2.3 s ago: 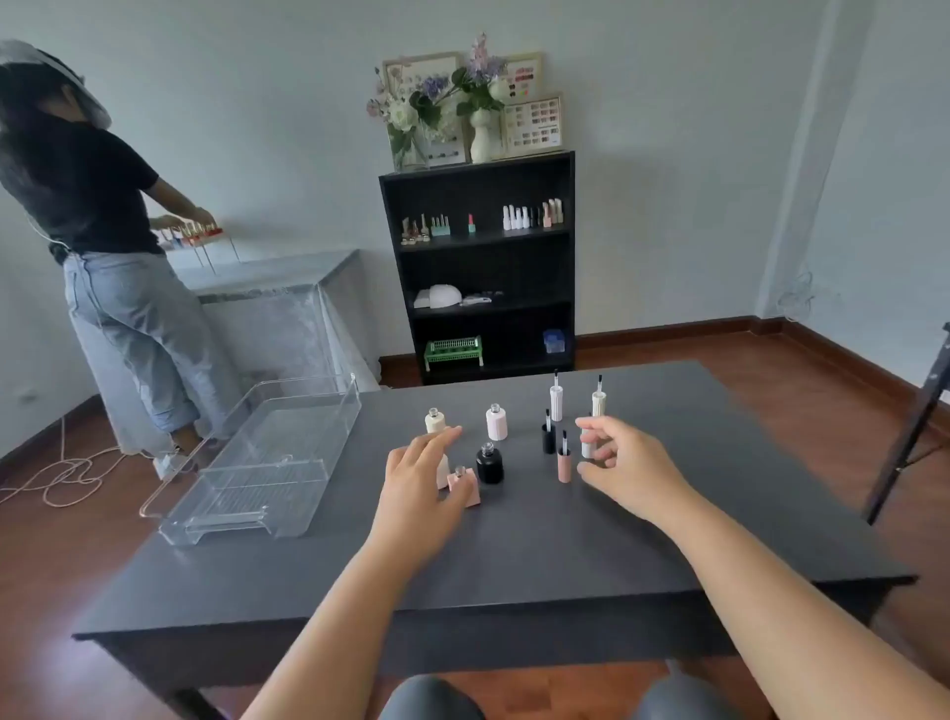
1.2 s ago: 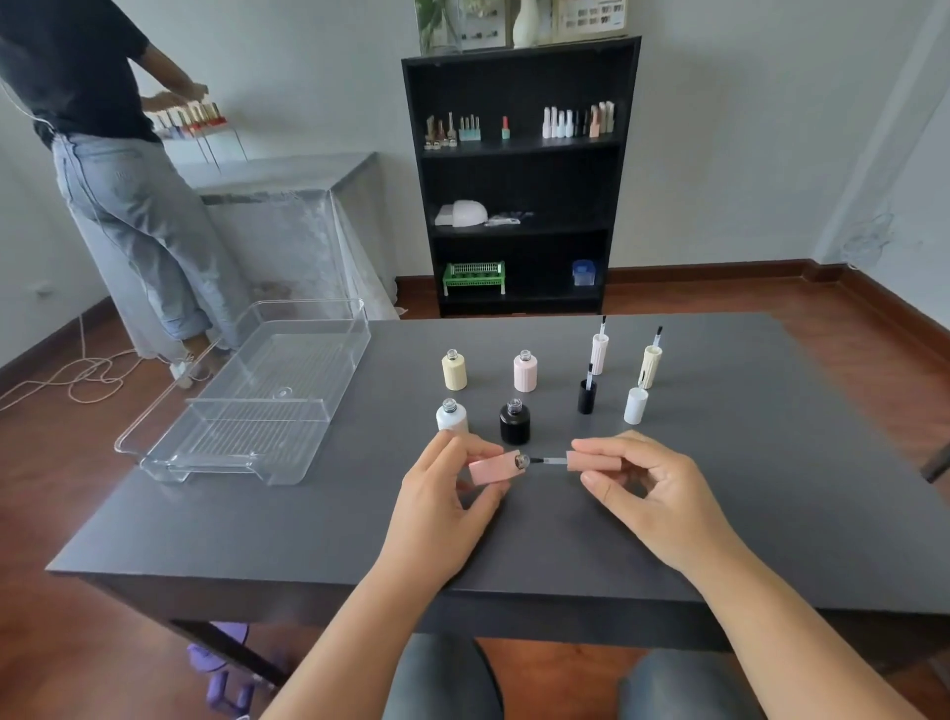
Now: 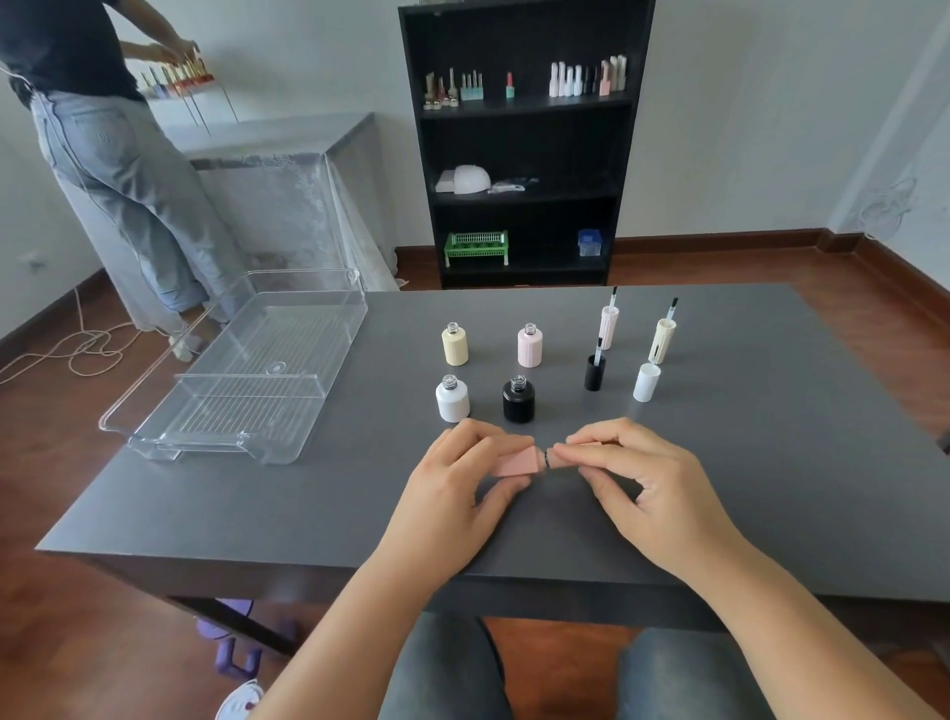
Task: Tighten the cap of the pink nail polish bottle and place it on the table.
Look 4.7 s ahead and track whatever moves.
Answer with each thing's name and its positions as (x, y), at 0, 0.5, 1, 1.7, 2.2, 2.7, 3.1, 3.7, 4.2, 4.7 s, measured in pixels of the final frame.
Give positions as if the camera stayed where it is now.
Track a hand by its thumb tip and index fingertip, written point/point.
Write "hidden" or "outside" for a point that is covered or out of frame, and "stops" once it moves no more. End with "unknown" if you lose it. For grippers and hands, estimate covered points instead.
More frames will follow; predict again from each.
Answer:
pink nail polish bottle: (517, 462) (511, 473) (507, 468) (504, 465) (503, 462) (492, 457) (418, 425) (361, 400) (383, 411) (405, 421)
pink brush cap: (564, 457) (557, 470) (563, 465) (560, 459) (557, 454) (532, 435) (423, 387) (353, 367) (395, 400) (437, 433)
left hand: (521, 471)/(528, 441) (511, 466)/(530, 442) (513, 478)/(523, 441) (513, 475)/(518, 439) (513, 472)/(517, 438) (505, 469)/(504, 436) (433, 425)/(420, 413) (376, 397)/(346, 391) (449, 410)/(449, 380) (425, 445)/(414, 408)
right hand: (585, 465)/(558, 445) (581, 472)/(555, 462) (586, 454)/(558, 429) (568, 469)/(554, 443) (560, 467)/(549, 427) (526, 436)/(527, 415) (585, 394)/(588, 354) (632, 391)/(671, 381) (637, 381)/(644, 387) (637, 386)/(646, 385)

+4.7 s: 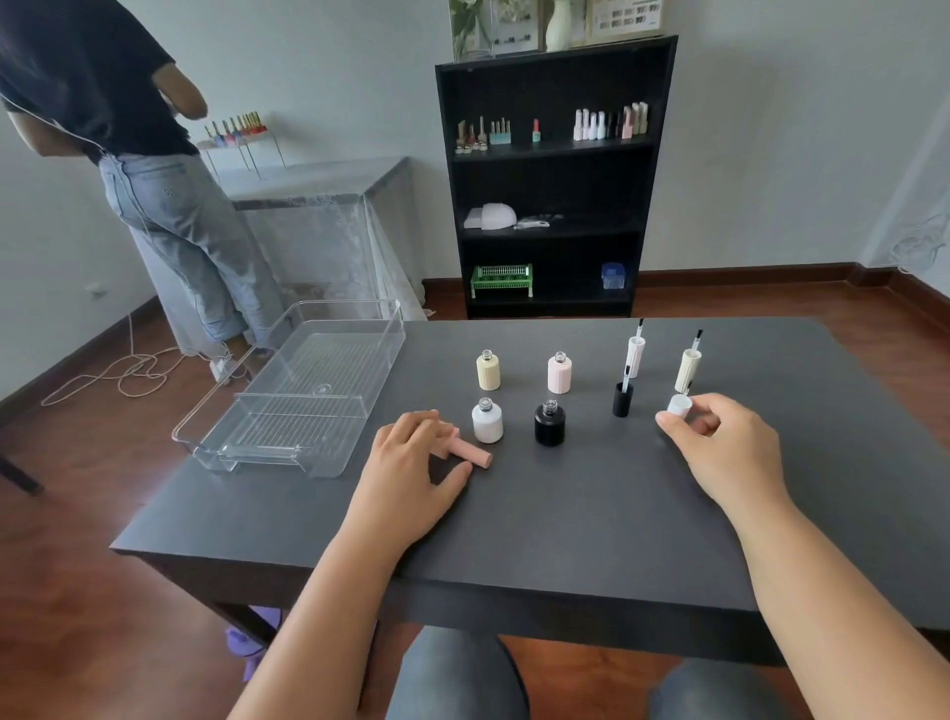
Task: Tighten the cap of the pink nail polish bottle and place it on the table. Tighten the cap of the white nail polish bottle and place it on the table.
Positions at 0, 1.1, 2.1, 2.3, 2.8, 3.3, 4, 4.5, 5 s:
pink nail polish bottle: (442, 441) (406, 431) (417, 443) stops
pink brush cap: (472, 453) (391, 394) (401, 405) stops
white nail polish bottle: (487, 422) (487, 422) (509, 435) (520, 446) (526, 449) (543, 460) (546, 464) stops
white brush cap: (678, 407) (671, 412) (616, 450) (617, 456) (612, 453) (590, 462) stops
left hand: (461, 464)/(451, 430) (400, 410)/(385, 392) (531, 447)/(514, 400) (541, 459)/(530, 430) (534, 463)/(537, 428) (549, 475)/(555, 432) (557, 477)/(560, 433) stops
right hand: (664, 413)/(673, 412) (654, 419)/(668, 424) (602, 456)/(603, 441) (595, 462)/(603, 441) (600, 468)/(598, 439) (599, 473)/(576, 452) (596, 481)/(586, 459) (593, 478)/(585, 455) (588, 481)/(583, 458)

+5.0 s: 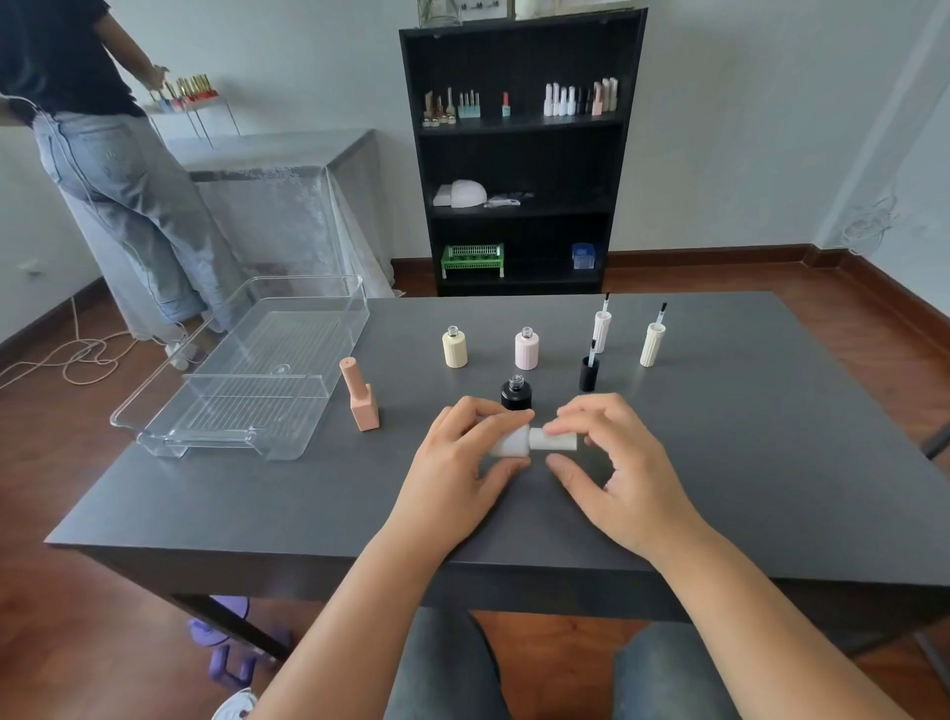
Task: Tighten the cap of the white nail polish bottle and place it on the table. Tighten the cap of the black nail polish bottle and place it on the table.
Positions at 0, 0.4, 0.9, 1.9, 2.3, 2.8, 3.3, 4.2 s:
white nail polish bottle: (512, 442) (513, 442) (514, 443) (387, 394) stops
white brush cap: (554, 439) (555, 438) (555, 441) (379, 365) stops
black brush cap: (588, 374) (588, 374) (588, 374) (588, 368) (581, 368) (595, 365) (582, 371) (558, 392)
left hand: (522, 456)/(526, 412) (524, 455)/(528, 412) (524, 453)/(524, 417) (396, 398)/(384, 384) (447, 412)/(422, 365) (528, 407)/(522, 376) (516, 399)/(520, 368) (525, 408)/(531, 372)
right hand: (553, 454)/(548, 432) (552, 448)/(559, 424) (552, 451)/(549, 433) (575, 370)/(591, 362) (563, 375)/(573, 369) (575, 369)/(575, 350) (572, 384)/(560, 359) (567, 371)/(565, 385)

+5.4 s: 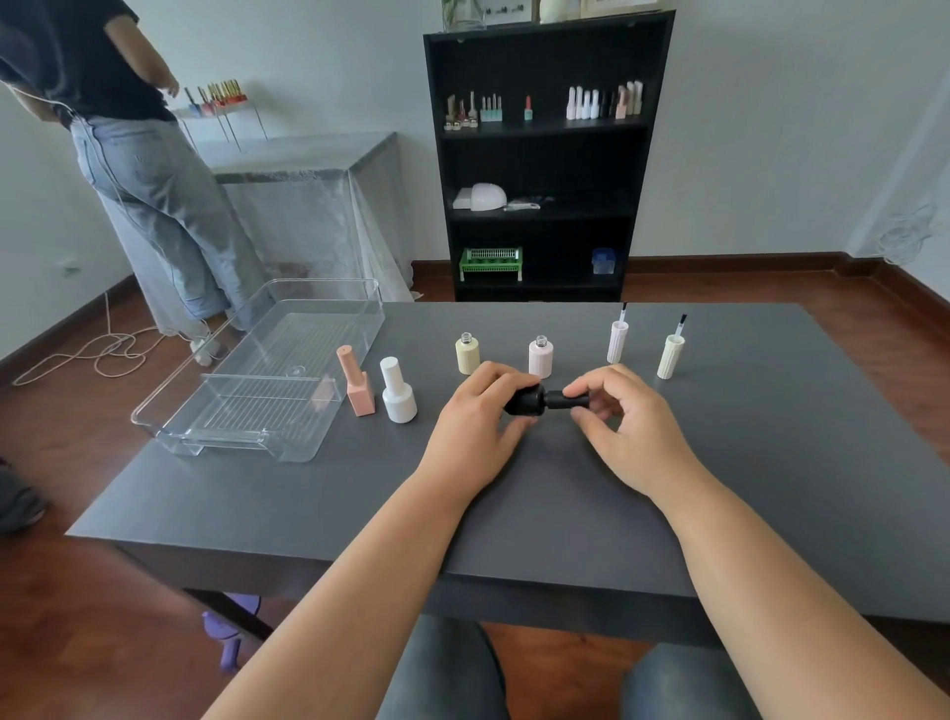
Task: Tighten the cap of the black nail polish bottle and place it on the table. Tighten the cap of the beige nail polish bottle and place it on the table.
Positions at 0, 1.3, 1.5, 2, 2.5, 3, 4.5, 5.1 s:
black nail polish bottle: (525, 401) (530, 405) (530, 403) (517, 402) (379, 428) stops
black brush cap: (567, 399) (569, 404) (571, 397) (553, 382) (376, 394) (361, 393) stops
beige nail polish bottle: (468, 355) (468, 355) (468, 355) (468, 355) (468, 355) (468, 355) (511, 383) (514, 384)
beige brush cap: (669, 356) (669, 356) (669, 356) (669, 356) (669, 356) (672, 350) (609, 382) (599, 383)
left hand: (531, 413)/(536, 379) (533, 418)/(542, 383) (540, 419)/(539, 385) (534, 419)/(526, 377) (399, 425)/(375, 396) (402, 406)/(335, 360) (517, 397)/(523, 360) (519, 397)/(526, 360)
right hand: (575, 413)/(565, 396) (577, 385)/(567, 396) (560, 410)/(556, 390) (615, 356)/(587, 357) (647, 350)/(690, 340) (659, 353)/(662, 358) (593, 390)/(585, 356) (590, 390)/(574, 363)

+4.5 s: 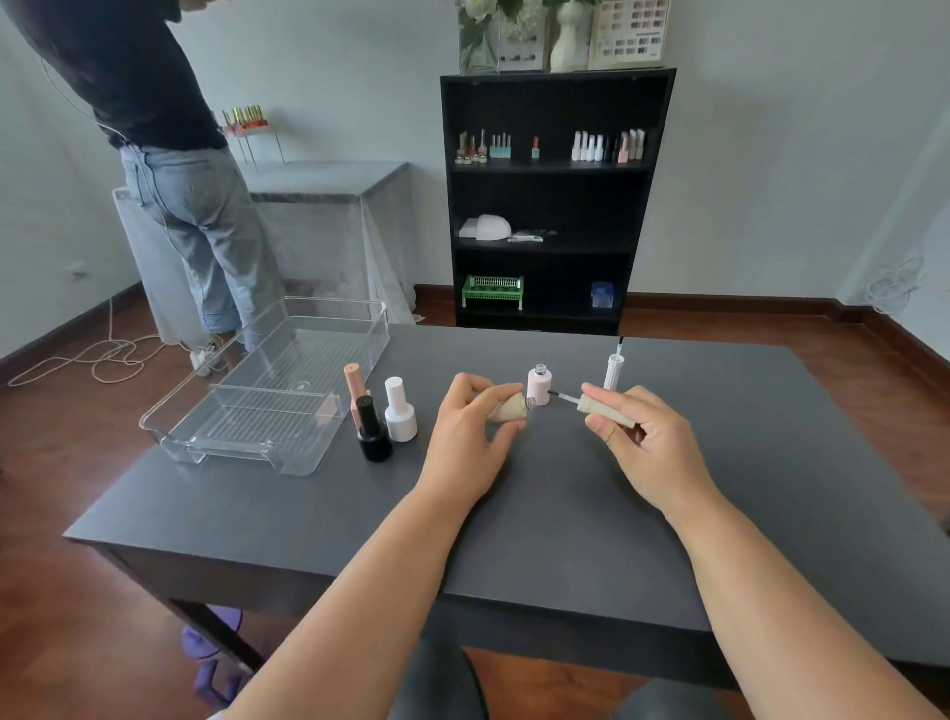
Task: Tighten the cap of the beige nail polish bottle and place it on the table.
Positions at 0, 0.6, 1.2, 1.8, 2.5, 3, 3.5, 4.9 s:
beige nail polish bottle: (511, 408) (513, 409) (528, 424) (528, 423) (528, 423) (526, 425) (524, 422) hidden
beige brush cap: (604, 411) (595, 412) (563, 422) (568, 420) (579, 422) (575, 423) (574, 419) hidden
left hand: (515, 422)/(523, 387) (518, 422)/(526, 387) (532, 437)/(542, 401) (541, 435)/(540, 404) (539, 437)/(540, 409) (537, 439)/(538, 412) (538, 439)/(541, 408) (489, 401)/(445, 331)
right hand: (588, 419)/(583, 386) (586, 419)/(572, 392) (581, 429)/(559, 410) (587, 425)/(566, 412) (583, 434)/(577, 419) (580, 439)/(576, 420) (574, 429)/(571, 408) (602, 377)/(612, 371)

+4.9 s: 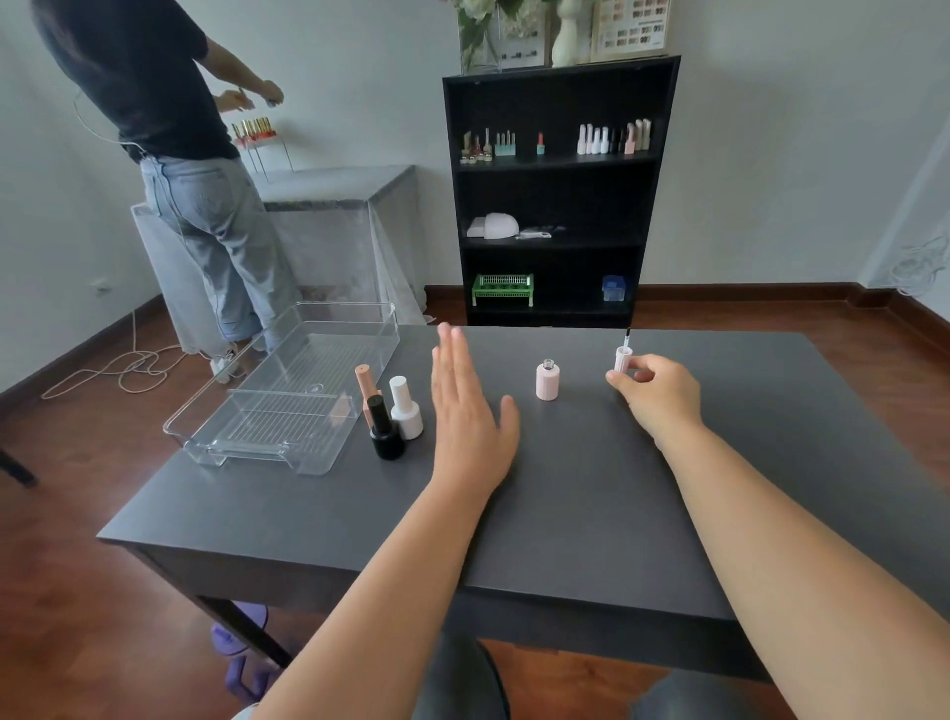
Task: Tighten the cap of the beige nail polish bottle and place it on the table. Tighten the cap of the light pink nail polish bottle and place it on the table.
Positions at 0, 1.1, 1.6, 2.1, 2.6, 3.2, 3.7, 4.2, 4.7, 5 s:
light pink nail polish bottle: (548, 382) (540, 378) (543, 379) (554, 383) (553, 385) (553, 385) (560, 389) (555, 388) (565, 384) (562, 408)
light pink brush cap: (622, 361) (617, 368) (615, 370) (589, 379) (591, 382) (594, 381) (598, 390) (596, 377) (599, 371) (591, 383)
left hand: (497, 398)/(451, 330) (548, 390)/(550, 369) (547, 389)/(551, 365) (557, 395)/(562, 371) (559, 398)/(564, 379) (560, 397)/(563, 379) (565, 401)/(568, 381) (565, 399)/(567, 382) (568, 392)/(565, 374) (576, 422)/(564, 391)
right hand: (611, 370)/(621, 363) (615, 375)/(608, 358) (618, 381)/(602, 363) (602, 384)/(585, 373) (600, 372)/(597, 357) (598, 377)/(603, 356) (609, 371)/(610, 380) (602, 374)/(599, 368) (614, 355)/(609, 359) (598, 363)/(588, 380)

